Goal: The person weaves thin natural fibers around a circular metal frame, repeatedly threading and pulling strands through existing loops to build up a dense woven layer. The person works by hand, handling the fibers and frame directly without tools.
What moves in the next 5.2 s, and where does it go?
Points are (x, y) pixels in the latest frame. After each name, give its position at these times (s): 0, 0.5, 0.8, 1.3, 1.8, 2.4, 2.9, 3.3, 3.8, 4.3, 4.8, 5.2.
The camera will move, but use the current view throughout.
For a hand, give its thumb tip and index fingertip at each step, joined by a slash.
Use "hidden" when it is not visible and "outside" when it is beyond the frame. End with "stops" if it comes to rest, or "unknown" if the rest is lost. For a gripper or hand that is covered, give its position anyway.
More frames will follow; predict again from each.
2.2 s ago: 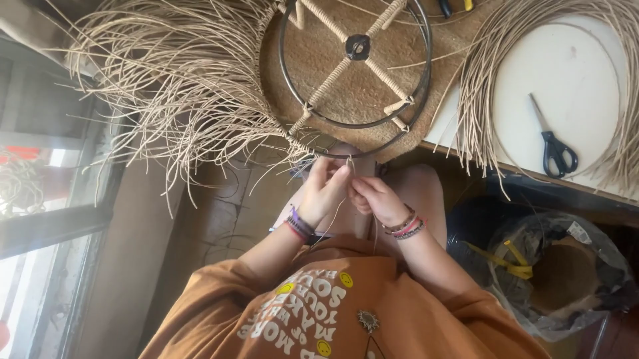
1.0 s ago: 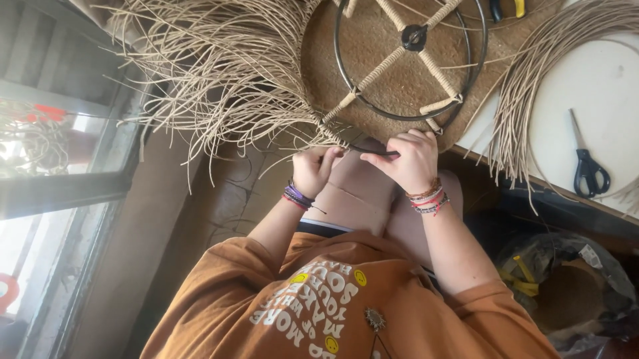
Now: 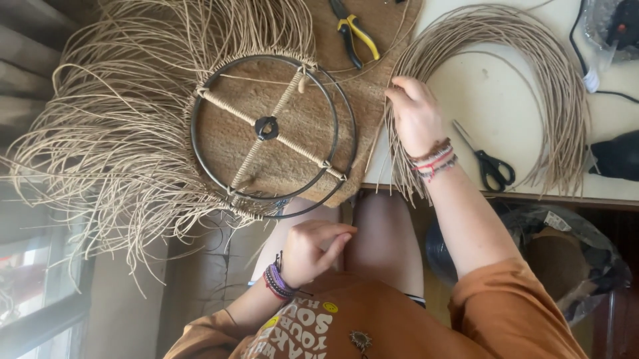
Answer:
thin tan fiber strand: (391, 95) (353, 166) (339, 231) (353, 238) (354, 260) (351, 214) (325, 210) (329, 208) (337, 206) (410, 218) (363, 257) (349, 193)
left hand: (348, 234)/(353, 231) (341, 202)/(370, 189) (315, 192)/(334, 206) (339, 234)/(367, 224) (292, 169)/(317, 176) (342, 188)/(363, 193) (243, 163)/(262, 164) (250, 162)/(266, 165) (249, 168)/(265, 172) (318, 214)/(313, 192) (316, 206)/(312, 186) (334, 212)/(334, 218)
right hand: (389, 95)/(387, 94) (369, 222)/(362, 222) (411, 222)/(394, 232) (358, 262)/(357, 274) (402, 243)/(387, 254) (358, 226)/(345, 233) (394, 243)/(385, 252) (379, 245)/(385, 253) (389, 233)/(391, 243) (421, 220)/(407, 209) (327, 180)/(327, 182) (355, 209)/(340, 207)

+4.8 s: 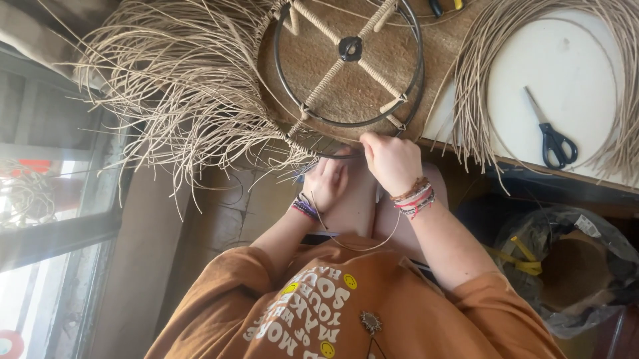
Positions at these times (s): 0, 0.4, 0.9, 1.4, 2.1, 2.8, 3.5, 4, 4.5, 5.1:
thin tan fiber strand: (389, 224) (386, 160) (381, 169) (377, 172) (357, 170) (350, 175) (349, 184) (351, 169) (337, 160) (323, 156)
left hand: (349, 169)/(349, 148) (365, 179)/(362, 186) (377, 154)/(375, 162) (327, 181)/(353, 154) (329, 171)/(353, 173) (274, 130)/(285, 149) (344, 216)/(341, 233) (346, 158)/(348, 177) (332, 158)/(343, 175) (324, 158)/(323, 159)
right hand: (367, 142)/(366, 145) (393, 174)/(377, 170) (385, 172)/(388, 156) (379, 177)/(376, 191) (364, 175)/(354, 175) (357, 178)/(367, 193) (350, 186)/(348, 200) (359, 176)/(357, 165) (341, 157)/(348, 154) (333, 155)/(360, 157)

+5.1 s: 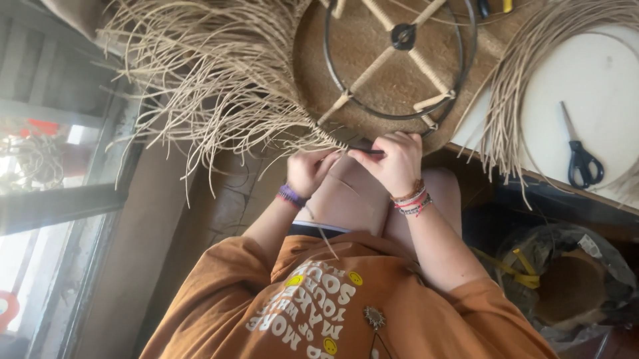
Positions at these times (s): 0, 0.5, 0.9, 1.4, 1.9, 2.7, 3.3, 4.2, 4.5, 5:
thin tan fiber strand: hidden hidden (475, 90) (448, 128) (443, 189) (384, 203) (405, 193) (383, 178) (386, 177) (428, 205)
left hand: (339, 153)/(337, 153) (368, 195)/(370, 191) (399, 201)/(403, 200) (408, 153)/(436, 144) (400, 202)/(399, 216) (351, 129)/(369, 148) (405, 164)/(422, 159) (331, 114)/(348, 119) (322, 112)/(338, 115) (347, 171)/(362, 155)
right hand: (349, 151)/(375, 156) (486, 115)/(482, 109) (478, 92)/(477, 94) (444, 182)/(434, 179) (459, 192)/(444, 203) (419, 225)/(407, 230) (414, 212)/(407, 211) (418, 220)/(419, 228) (418, 216)/(417, 225) (459, 209)/(447, 200)

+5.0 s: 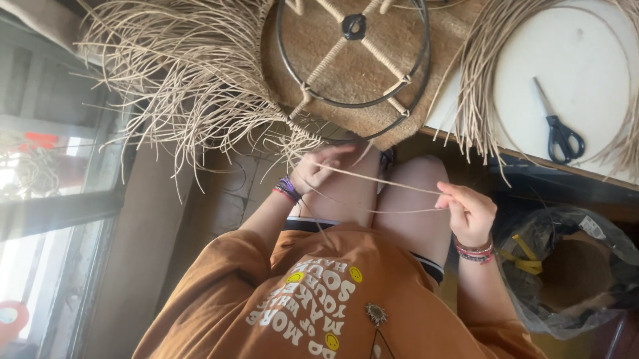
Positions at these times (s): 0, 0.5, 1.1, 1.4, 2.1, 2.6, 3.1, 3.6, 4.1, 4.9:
thin tan fiber strand: (419, 190) (354, 187) (375, 167) (380, 160) (362, 166) (357, 166) (353, 172) (352, 174) (353, 174) (359, 176)
left hand: (338, 164)/(352, 148) (357, 158)/(355, 124) (377, 189)/(377, 187) (376, 147)/(379, 148) (284, 179)/(286, 130) (348, 178)/(360, 157) (300, 142)/(319, 167) (314, 145)/(338, 168) (279, 115)/(293, 143) (320, 175)/(347, 179)
right hand: (450, 192)/(438, 184) (366, 136)/(365, 136) (381, 196)/(374, 180) (385, 168)/(384, 156) (377, 166)/(367, 166) (362, 169)/(355, 169) (357, 172)/(359, 180) (357, 166)/(354, 170) (359, 166)/(370, 180) (362, 175)/(358, 189)

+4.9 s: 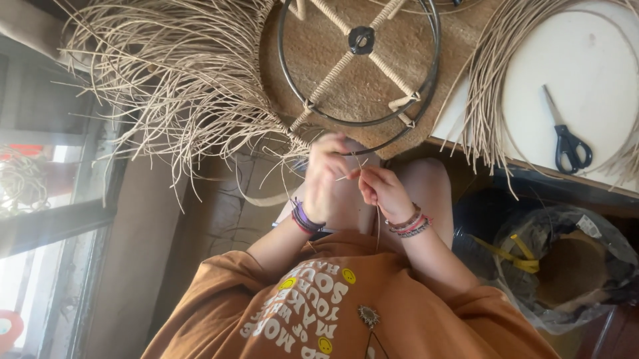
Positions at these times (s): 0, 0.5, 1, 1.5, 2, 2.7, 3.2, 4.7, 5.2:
thin tan fiber strand: (359, 172) (351, 191) (344, 153) (346, 151) (346, 161) (350, 148) (351, 158) (354, 157) (351, 165)
left hand: (321, 173)/(348, 176) (330, 185)/(346, 180) (349, 142)/(348, 151) (352, 147)/(350, 162) (333, 144)/(331, 142) (349, 140)/(341, 141) (357, 140)/(350, 141) (355, 148)/(354, 146) (335, 149)/(350, 164)
right hand: (362, 170)/(358, 184) (354, 174)/(353, 187) (354, 149)/(351, 134) (352, 144)/(346, 137) (361, 154)/(358, 150) (351, 144)/(347, 162) (353, 149)/(350, 163) (354, 150)/(350, 170) (351, 177)/(348, 186)

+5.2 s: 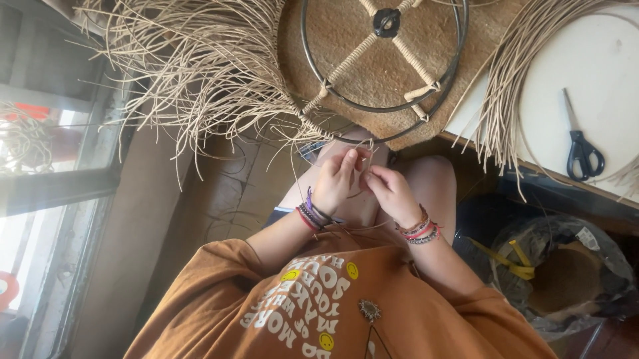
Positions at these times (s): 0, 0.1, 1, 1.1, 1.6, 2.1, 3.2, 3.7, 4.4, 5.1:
thin tan fiber strand: (367, 162) (370, 158) (372, 158) (372, 163) (366, 155) (368, 154) (373, 153) (377, 151) (379, 155) (370, 164)
left hand: (353, 145)/(366, 160) (357, 148)/(371, 155) (355, 134)/(369, 146) (359, 149)/(367, 155) (360, 154)/(366, 155) (363, 139)/(362, 134) (370, 141)/(369, 146) (368, 139)/(369, 145) (383, 144)/(367, 151) (362, 162)/(365, 160)
right hand: (365, 174)/(362, 183) (370, 169)/(361, 175) (381, 165)/(384, 194) (381, 170)/(384, 198) (363, 170)/(362, 179) (374, 152)/(366, 153) (374, 152)/(371, 157) (374, 154)/(367, 160) (376, 150)/(375, 165) (371, 175)/(369, 178)

